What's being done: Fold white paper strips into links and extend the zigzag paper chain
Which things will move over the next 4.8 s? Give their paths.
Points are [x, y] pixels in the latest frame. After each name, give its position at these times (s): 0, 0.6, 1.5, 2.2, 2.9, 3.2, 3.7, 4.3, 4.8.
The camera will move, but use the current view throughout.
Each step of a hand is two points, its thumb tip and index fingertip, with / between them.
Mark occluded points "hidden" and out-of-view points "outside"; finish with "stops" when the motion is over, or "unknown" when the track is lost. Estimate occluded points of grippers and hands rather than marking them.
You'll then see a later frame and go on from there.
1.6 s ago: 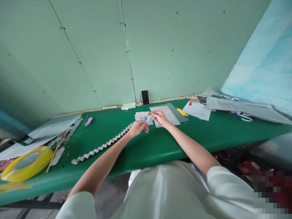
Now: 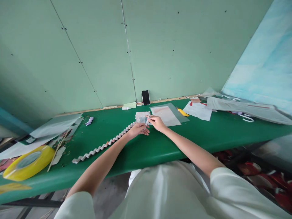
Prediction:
left hand: [148, 124]/[149, 127] [147, 126]/[149, 128] [147, 127]/[148, 127] [149, 123]/[148, 126] [144, 130]/[145, 132] [145, 124]/[145, 127] [144, 124]/[146, 126] [144, 124]/[145, 125] [143, 121]/[144, 123]
right hand: [147, 119]/[146, 122] [150, 124]/[141, 121] [148, 125]/[140, 122] [147, 121]/[145, 123] [145, 126]/[146, 126] [146, 122]/[147, 123] [145, 123]/[146, 124] [148, 121]/[147, 124] [146, 123]/[147, 125]

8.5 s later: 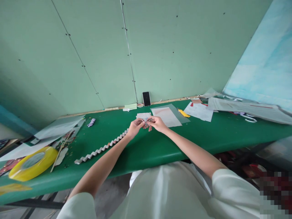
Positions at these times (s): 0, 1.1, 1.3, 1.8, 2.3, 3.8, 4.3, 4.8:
right hand: [146, 122]/[147, 122] [146, 127]/[145, 127] [146, 128]/[145, 128] [146, 126]/[146, 126] [146, 125]/[148, 126] [144, 124]/[147, 127] stops

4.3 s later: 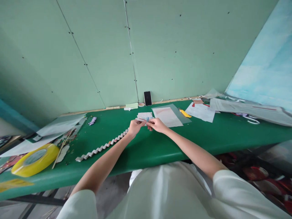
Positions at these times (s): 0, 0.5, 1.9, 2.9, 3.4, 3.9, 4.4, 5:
small white paper strip: [144, 121] [146, 123] [146, 123] [148, 124] [148, 122] [149, 125] stops
left hand: [147, 121]/[146, 122] [147, 121]/[148, 124] [148, 123]/[149, 127] [148, 127]/[148, 130] stops
right hand: [146, 123]/[148, 127] [146, 123]/[150, 128] [152, 124]/[143, 122] [147, 125]/[149, 126] [150, 123]/[147, 122] [149, 126]/[148, 125] stops

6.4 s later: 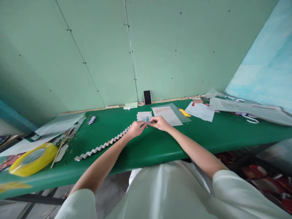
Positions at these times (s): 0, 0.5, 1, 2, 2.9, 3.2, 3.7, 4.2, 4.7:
left hand: [147, 124]/[148, 127] [146, 123]/[148, 125] [147, 122]/[146, 122] [148, 123]/[144, 125] [135, 125]/[131, 122] [133, 126]/[131, 123] [135, 125]/[139, 121] [141, 128]/[141, 127] [144, 127]/[144, 127]

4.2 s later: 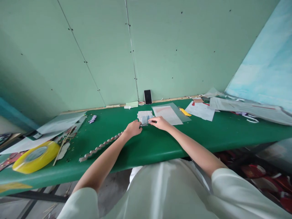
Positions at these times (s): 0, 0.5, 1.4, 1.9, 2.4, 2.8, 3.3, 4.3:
white zigzag paper chain: [111, 139] [114, 137] [115, 136] [114, 136] [114, 136] [114, 138] [115, 137] [117, 137]
left hand: [141, 127]/[141, 126] [144, 126]/[144, 126] [144, 127]/[143, 127] [144, 127]/[143, 127] [144, 127]/[143, 127] [143, 126]/[143, 126] [145, 123]/[148, 121] [146, 121]/[147, 120]

